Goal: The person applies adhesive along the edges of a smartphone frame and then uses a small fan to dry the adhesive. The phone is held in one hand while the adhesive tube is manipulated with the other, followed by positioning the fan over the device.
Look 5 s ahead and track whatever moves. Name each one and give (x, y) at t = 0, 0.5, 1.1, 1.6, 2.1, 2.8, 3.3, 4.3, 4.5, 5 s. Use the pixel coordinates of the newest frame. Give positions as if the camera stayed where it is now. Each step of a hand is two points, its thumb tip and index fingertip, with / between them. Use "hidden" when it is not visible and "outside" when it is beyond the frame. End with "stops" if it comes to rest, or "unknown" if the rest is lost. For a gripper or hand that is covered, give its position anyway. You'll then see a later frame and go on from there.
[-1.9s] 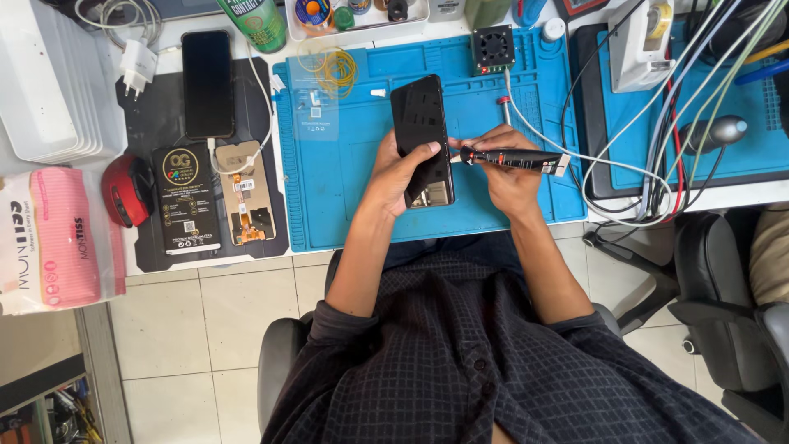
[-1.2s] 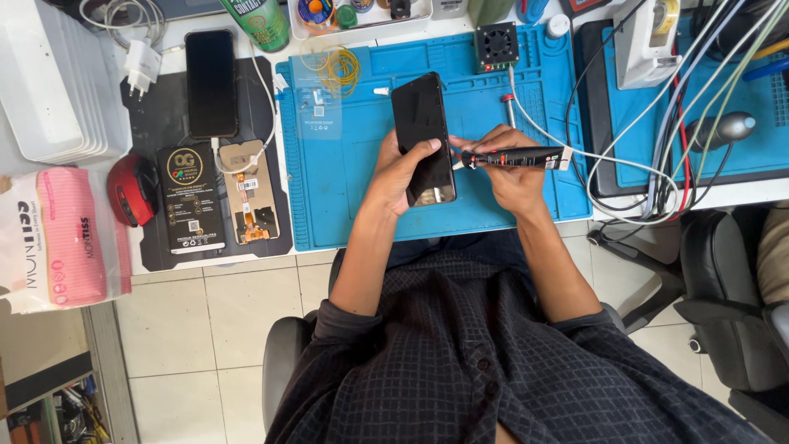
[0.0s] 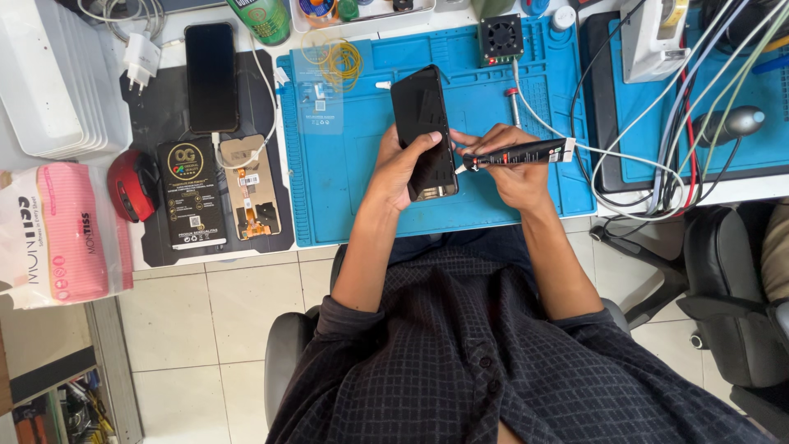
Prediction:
black smartphone: (424, 133) (423, 132) (425, 132) (424, 133) (423, 132) (422, 132) (422, 132) (410, 108) stops
black adhesive tube: (520, 153) (519, 154) (521, 153) (519, 153) (518, 154) (517, 156) (518, 156) (544, 145) (513, 173) (499, 187)
left hand: (437, 134)/(434, 123) (437, 134)/(433, 122) (438, 134)/(434, 121) (437, 134)/(434, 122) (436, 133)/(432, 120) (436, 134)/(432, 122) (435, 134)/(432, 123) (402, 116)/(406, 85) (421, 128)/(408, 79) (437, 143)/(402, 80)
right hand: (474, 159)/(479, 154) (472, 162)/(476, 158) (474, 157)/(480, 152) (472, 161)/(479, 156) (472, 165)/(477, 160) (471, 167)/(478, 164) (470, 168)/(477, 165) (509, 140)/(511, 123) (479, 157)/(488, 139) (466, 165)/(483, 158)

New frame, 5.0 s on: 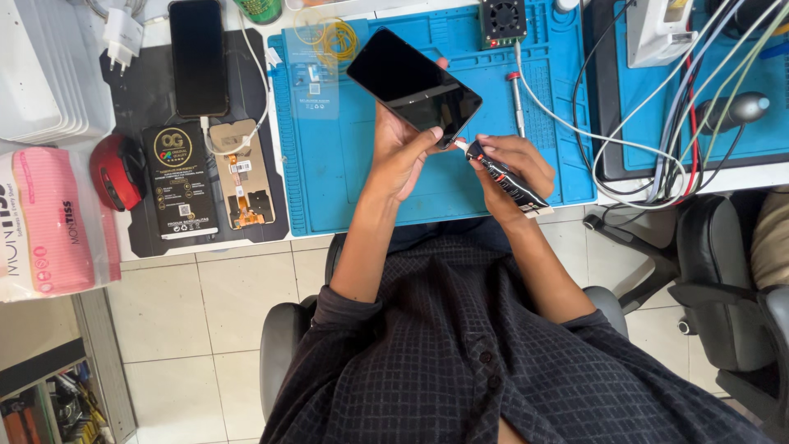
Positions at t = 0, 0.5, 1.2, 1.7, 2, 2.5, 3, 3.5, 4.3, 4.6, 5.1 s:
black adhesive tube: (504, 179) (504, 183) (505, 183) (514, 176) (515, 176) (517, 178) (516, 179) (516, 180) (522, 180) stops
left hand: (440, 132)/(405, 64) (440, 134)/(408, 63) (441, 135)/(411, 63) (445, 131)/(414, 57) (445, 131)/(416, 58) (445, 136)/(417, 64) stops
right hand: (471, 156)/(488, 149) (470, 158)/(484, 154) (470, 159)/(486, 154) (477, 151)/(491, 148) (479, 151)/(493, 148) (481, 151)/(493, 149) (479, 152)/(493, 150) (482, 152)/(496, 150) (488, 149)/(501, 148) stops

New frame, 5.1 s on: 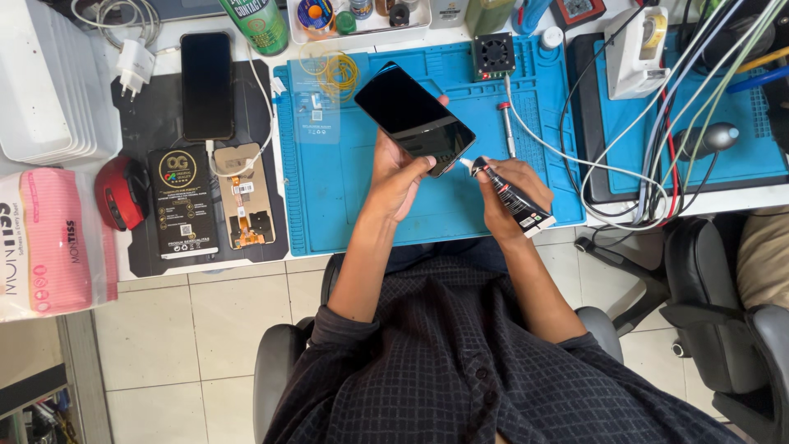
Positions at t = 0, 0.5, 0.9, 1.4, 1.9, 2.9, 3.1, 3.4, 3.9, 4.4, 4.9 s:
black adhesive tube: (510, 197) (510, 196) (508, 201) (513, 197) (514, 195) (525, 190) (520, 193) (525, 187) (526, 187) (528, 187) (561, 173)
left hand: (434, 163)/(410, 96) (433, 165)/(410, 96) (433, 165)/(409, 95) (433, 165)/(409, 96) (433, 164)/(411, 96) (432, 164)/(410, 97) (433, 165)/(410, 97) (433, 164)/(412, 97) (433, 164)/(412, 97) (432, 164)/(412, 96) (382, 120)/(428, 98)
right hand: (478, 169)/(489, 169) (479, 167)/(491, 169) (475, 172)/(488, 172) (483, 168)/(494, 169) (484, 166)/(494, 167) (492, 161)/(502, 161) (491, 160)/(501, 162) (496, 158)/(505, 160) (498, 156)/(507, 158) (498, 156)/(508, 157) (535, 147)/(540, 144)

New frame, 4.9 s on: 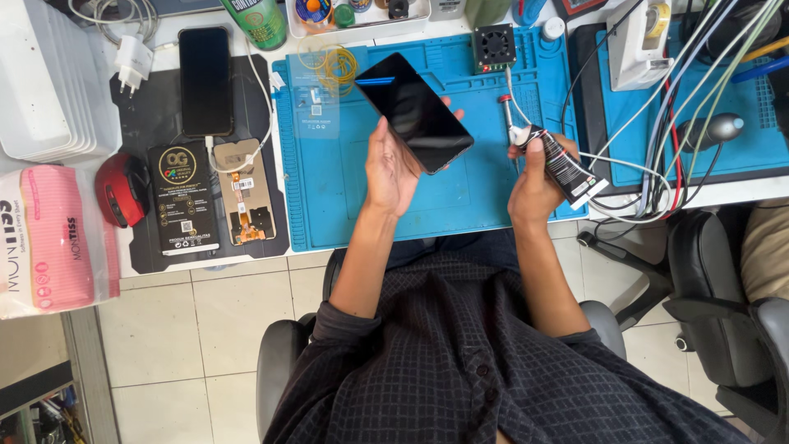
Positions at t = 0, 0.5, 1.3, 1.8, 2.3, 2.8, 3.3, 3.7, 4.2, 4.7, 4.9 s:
black smartphone: (414, 112) (425, 126) (439, 129) stops
black adhesive tube: (562, 166) (528, 166) (467, 184) (466, 185) (466, 185) (469, 183) (471, 181) (473, 181) (474, 179) (471, 182) (478, 175)
left hand: (379, 115)/(426, 92) (390, 126)/(442, 124) (406, 128)/(428, 155) (406, 127)/(429, 155) (408, 124)/(431, 150) (408, 130)/(437, 143) (407, 128)/(442, 138) (411, 128)/(443, 137) (409, 129)/(442, 139) (409, 128)/(440, 133) (412, 128)/(446, 146)
right hand: (535, 141)/(540, 137) (482, 167)/(486, 145) (425, 187)/(432, 172) (423, 187)/(430, 172) (423, 186)/(430, 171) (424, 183)/(433, 169) (424, 181)/(436, 169) (427, 176)/(438, 166) (427, 177)/(441, 167) (429, 177)/(442, 167) (434, 169)/(445, 161)

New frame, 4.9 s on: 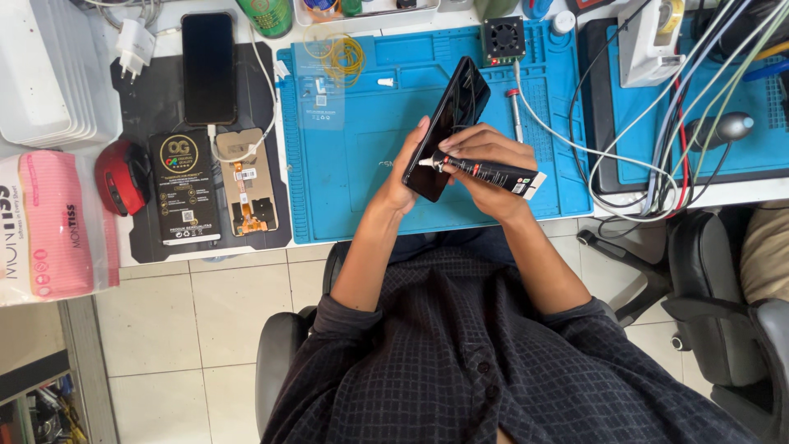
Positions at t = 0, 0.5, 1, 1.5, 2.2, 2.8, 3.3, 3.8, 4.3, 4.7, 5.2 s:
black adhesive tube: (486, 173) (488, 171) (487, 172) (496, 164) (495, 166) (496, 167) (507, 157) (505, 157) (505, 158) (512, 149) (514, 143)
right hand: (440, 165)/(453, 157) (440, 164)/(454, 155) (444, 165)/(458, 156) (449, 154)/(463, 149) (449, 156)/(465, 150) (452, 157)/(466, 149) (457, 147)/(472, 142) (456, 148)/(472, 142) (458, 148)/(474, 141) (464, 141)/(479, 133) (468, 132)/(484, 127)

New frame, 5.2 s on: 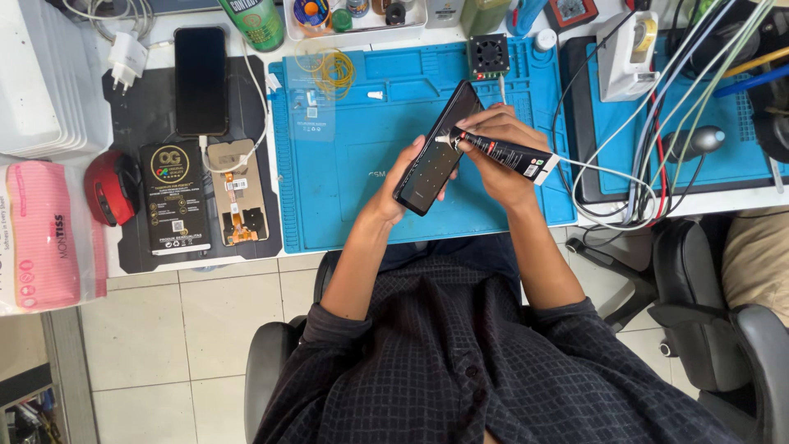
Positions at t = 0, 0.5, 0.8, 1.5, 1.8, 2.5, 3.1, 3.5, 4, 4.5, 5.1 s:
black adhesive tube: (501, 152) (505, 152) (505, 154) (505, 152) (507, 150) (513, 145) (517, 145) (516, 145) (518, 144) (520, 142) (527, 137)
right hand: (456, 142)/(472, 137) (459, 142)/(475, 137) (458, 144)/(474, 141) (459, 143)/(474, 138) (460, 140)/(475, 136) (465, 135)/(482, 131) (468, 133)/(486, 129) (469, 135)/(486, 132) (471, 133)/(488, 129) (476, 130)/(493, 124) (480, 124)/(495, 120)

